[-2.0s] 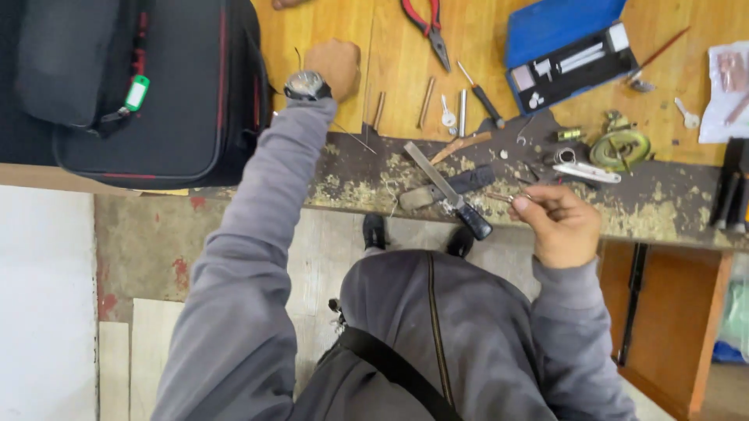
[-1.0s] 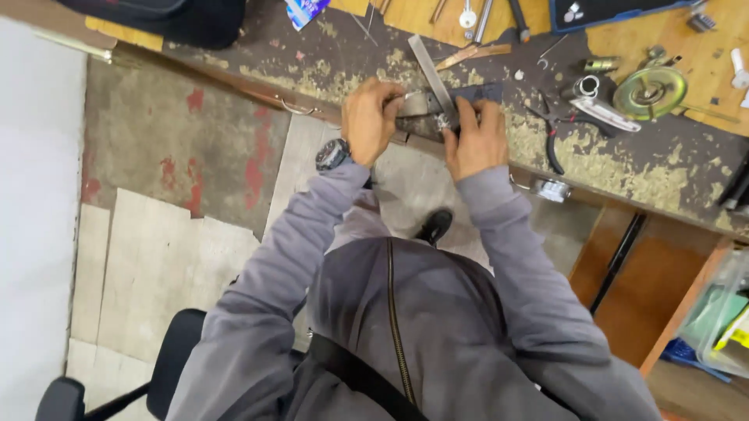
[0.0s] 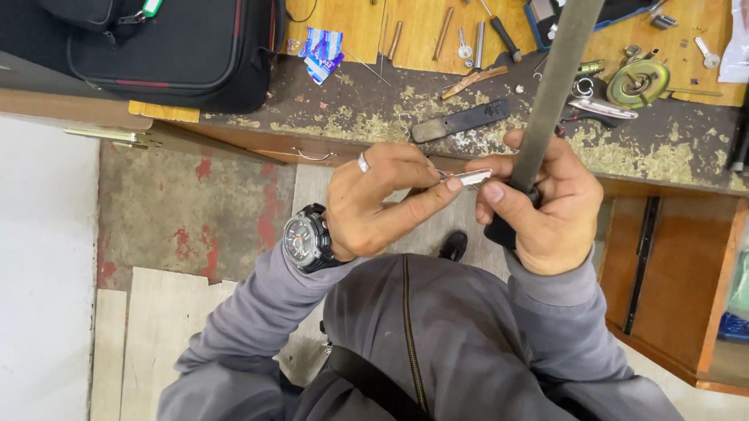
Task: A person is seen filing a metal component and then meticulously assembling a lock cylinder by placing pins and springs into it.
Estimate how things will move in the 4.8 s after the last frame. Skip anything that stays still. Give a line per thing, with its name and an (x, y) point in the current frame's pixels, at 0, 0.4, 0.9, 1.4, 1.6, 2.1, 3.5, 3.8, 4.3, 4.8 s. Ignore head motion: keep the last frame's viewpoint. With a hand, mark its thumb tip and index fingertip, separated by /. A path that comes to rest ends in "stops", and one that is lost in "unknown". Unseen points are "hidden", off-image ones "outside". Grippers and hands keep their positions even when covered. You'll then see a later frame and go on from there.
flat metal file with black handle: (548, 111) (456, 135) (434, 130) (429, 127) (430, 128) (428, 125) (433, 111) (430, 110) (432, 113) (434, 101)
small silver key-like metal piece: (466, 179) (422, 133) (422, 136) (419, 133) stops
left hand: (448, 185)/(454, 177) (414, 137)/(416, 139) (411, 142)/(422, 136) (411, 142)/(423, 135) (410, 142)/(422, 136) (409, 141)/(424, 136) (417, 133)/(428, 127) stops
right hand: (488, 185)/(509, 142) (464, 155)/(458, 144) (444, 156)/(447, 134) (440, 152)/(441, 131) (439, 153)/(439, 134) (437, 150)/(439, 131) (444, 137)/(444, 115) (440, 136)/(442, 115) (441, 141)/(444, 117) (456, 146)/(448, 112)

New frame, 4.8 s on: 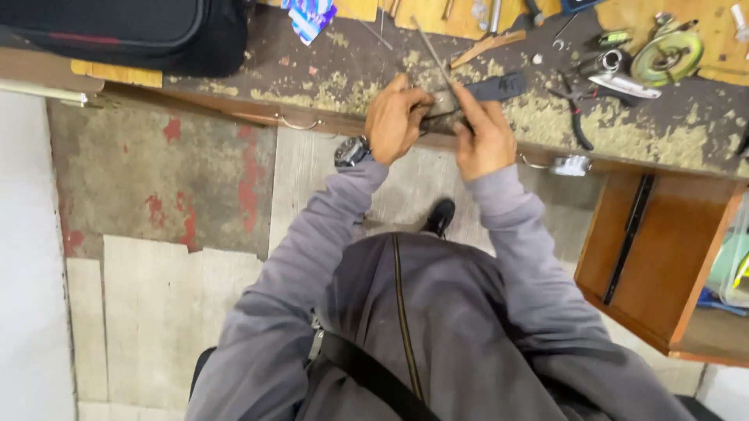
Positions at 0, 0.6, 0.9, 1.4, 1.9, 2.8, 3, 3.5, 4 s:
flat metal file with black handle: (442, 72) (430, 87) (448, 134) (441, 82) (454, 137) (423, 86) (450, 114) (436, 86) (428, 80)
right hand: (463, 125)/(458, 86) (452, 133)/(447, 104) (462, 176)/(461, 151) (457, 117)/(456, 92) (465, 176)/(470, 148) (449, 133)/(445, 105) (464, 148)/(461, 126) (456, 127)/(452, 102) (449, 125)/(446, 101)

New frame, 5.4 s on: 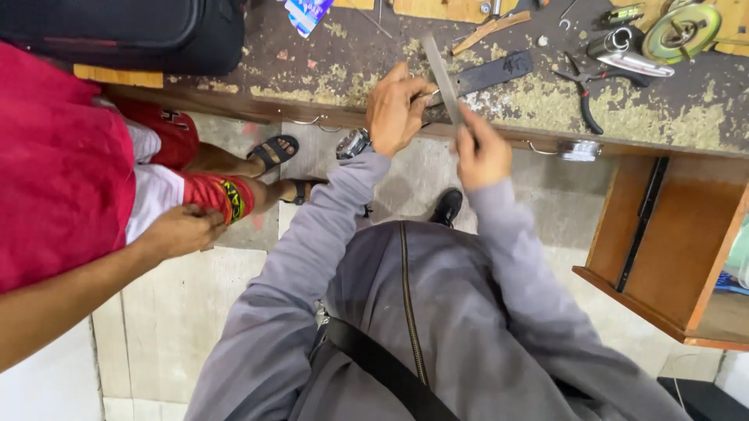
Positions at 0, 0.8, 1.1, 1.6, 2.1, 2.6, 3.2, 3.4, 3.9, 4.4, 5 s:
flat metal file with black handle: (447, 91) (429, 76) (458, 132) (450, 79) (460, 130) (439, 76) (447, 107) (463, 66) (460, 82) (443, 80) (455, 97)
right hand: (464, 130)/(461, 106) (448, 114)/(444, 89) (468, 168)/(463, 145) (464, 109)/(462, 86) (475, 164)/(473, 142) (451, 117)/(452, 94) (453, 147)/(455, 118) (475, 98)/(470, 77) (464, 114)/(460, 92) (455, 107)/(450, 82) (471, 133)/(464, 106)

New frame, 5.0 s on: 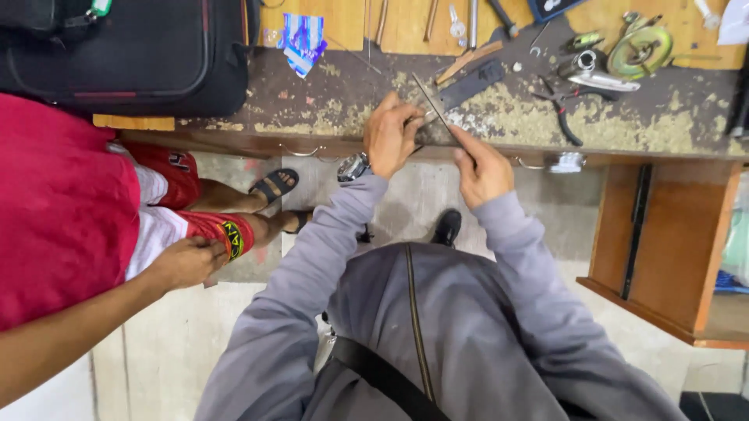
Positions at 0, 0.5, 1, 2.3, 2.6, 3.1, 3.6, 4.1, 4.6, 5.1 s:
flat metal file with black handle: (441, 120) (413, 90) (441, 103) (424, 97) (438, 111) (452, 142) (446, 106) (429, 107) (457, 102) (440, 112)
right hand: (459, 151)/(450, 128) (440, 115)/(431, 91) (459, 134)/(454, 117) (446, 122)/(437, 102) (453, 134)/(447, 109) (463, 167)/(459, 143) (457, 140)/(456, 115) (448, 140)/(441, 123) (475, 126)/(468, 108) (453, 139)/(449, 116)

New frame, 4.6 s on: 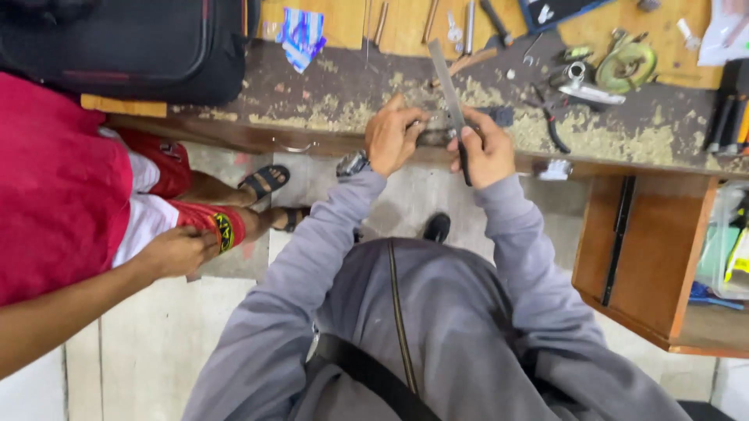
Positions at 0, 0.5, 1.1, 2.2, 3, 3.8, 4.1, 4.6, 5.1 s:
flat metal file with black handle: (452, 105) (435, 115) (432, 109) (430, 106) (434, 108) (435, 77) (498, 91) (498, 111) (443, 108)
small silver key-like metal piece: (421, 122) (421, 125) (418, 121) (418, 122) (421, 121) (415, 119) (435, 92) (450, 82) (425, 116)
left hand: (422, 126)/(427, 121) (422, 128)/(427, 125) (419, 123)/(425, 122) (421, 124)/(426, 122) (412, 124)/(423, 123) (413, 119)/(423, 123) (436, 104)/(433, 90) (452, 94)/(449, 80) (426, 119)/(427, 117)
right hand: (468, 130)/(462, 112) (446, 142)/(444, 119) (448, 145)/(444, 122) (443, 129)/(440, 108) (446, 138)/(444, 115) (454, 116)/(445, 90) (493, 136)/(506, 110) (499, 151)/(510, 124) (454, 136)/(450, 115)

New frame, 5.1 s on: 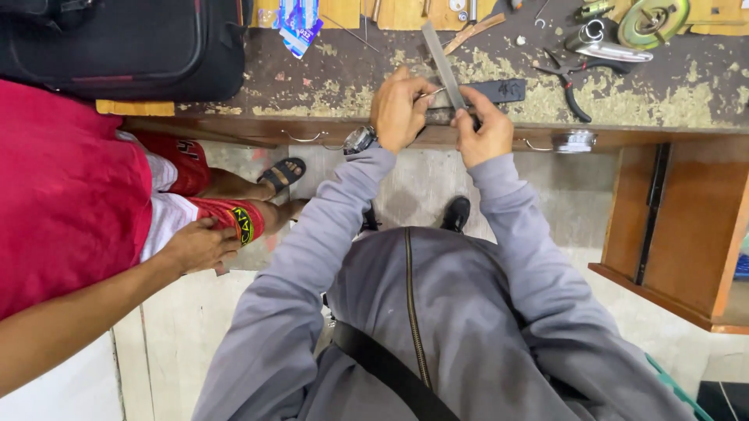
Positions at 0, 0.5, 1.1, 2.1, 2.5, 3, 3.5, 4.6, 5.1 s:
flat metal file with black handle: (449, 82) (440, 80) (447, 75) (443, 84) (446, 88) (440, 79) (510, 55) (453, 88) (431, 76)
small silver key-like metal piece: (432, 92) (431, 100) (432, 100) (429, 97) (431, 97) (428, 101) (435, 40) (433, 96) (427, 95)
left hand: (433, 96)/(434, 93) (433, 102)/(431, 102) (434, 101)/(432, 104) (433, 97)/(432, 100) (430, 103)/(433, 98) (430, 101)/(435, 102) (433, 52)/(431, 35) (432, 101)/(431, 100) (432, 96)/(431, 97)
right hand: (463, 111)/(458, 89) (454, 114)/(454, 91) (466, 117)/(461, 90) (462, 118)/(457, 94) (462, 119)/(457, 99) (457, 117)/(454, 94) (511, 102)/(525, 71) (472, 121)/(466, 101) (454, 111)/(448, 88)

